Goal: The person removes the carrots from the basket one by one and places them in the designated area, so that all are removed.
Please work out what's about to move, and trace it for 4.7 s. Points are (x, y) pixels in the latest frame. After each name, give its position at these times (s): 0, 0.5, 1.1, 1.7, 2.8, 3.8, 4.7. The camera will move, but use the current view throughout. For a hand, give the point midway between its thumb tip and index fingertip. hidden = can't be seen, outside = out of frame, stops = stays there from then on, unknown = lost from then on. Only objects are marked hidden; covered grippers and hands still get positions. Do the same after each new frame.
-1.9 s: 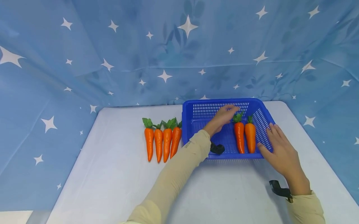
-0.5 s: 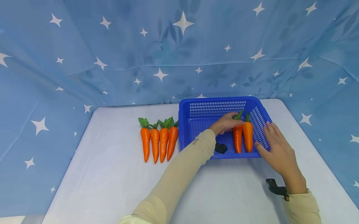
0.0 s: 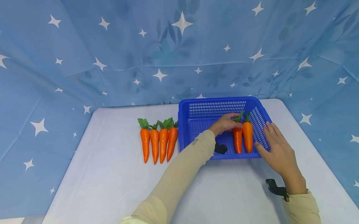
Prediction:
glossy red-orange toy carrot: (238, 134) (238, 135) (239, 134) (238, 134) (235, 130) (229, 126) (211, 121)
left hand: (245, 121) (245, 121) (243, 123) (242, 124) (240, 119) (233, 114) (215, 108)

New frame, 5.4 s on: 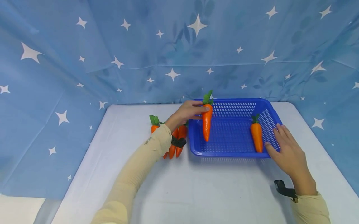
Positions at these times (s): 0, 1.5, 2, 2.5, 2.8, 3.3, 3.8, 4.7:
glossy red-orange toy carrot: (207, 118) (173, 119) (162, 122) (153, 128) (149, 130) (144, 134) (145, 137) (148, 138)
left hand: (210, 106) (174, 106) (163, 110) (153, 115) (149, 118) (142, 122) (143, 126) (146, 127)

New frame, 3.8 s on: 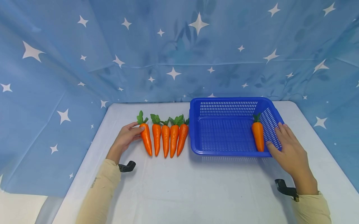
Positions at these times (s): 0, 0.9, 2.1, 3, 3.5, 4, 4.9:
left hand: (144, 125) (147, 126) (141, 109) (168, 100) (184, 97) (195, 94) (212, 96)

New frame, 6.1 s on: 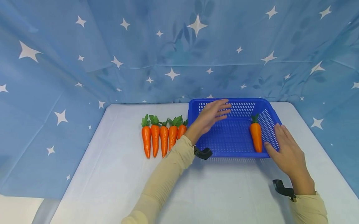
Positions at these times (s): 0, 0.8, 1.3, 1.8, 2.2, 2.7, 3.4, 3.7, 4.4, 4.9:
left hand: (230, 100) (242, 101) (246, 102) (250, 103) (252, 103) (256, 106) (260, 115) (260, 117) (260, 123) (264, 127)

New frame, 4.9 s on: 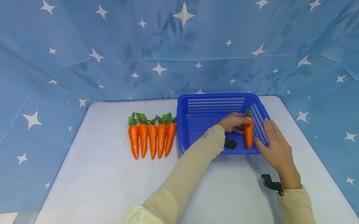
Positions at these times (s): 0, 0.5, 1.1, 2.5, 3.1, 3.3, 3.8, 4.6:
light orange toy carrot: (248, 130) (249, 130) (248, 130) (245, 127) (241, 125) (240, 123) (235, 120) (223, 118)
left hand: (254, 122) (253, 122) (253, 121) (248, 117) (245, 114) (244, 112) (240, 110) (226, 107)

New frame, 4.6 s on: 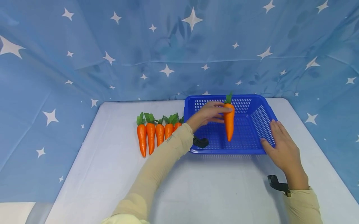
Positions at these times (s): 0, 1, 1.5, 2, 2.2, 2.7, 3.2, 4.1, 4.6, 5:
light orange toy carrot: (229, 119) (211, 117) (204, 115) (194, 115) (189, 116) (179, 118) (166, 119) (142, 126) (132, 130) (129, 133)
left hand: (233, 108) (214, 105) (206, 103) (196, 102) (191, 103) (181, 105) (168, 107) (143, 114) (133, 119) (128, 124)

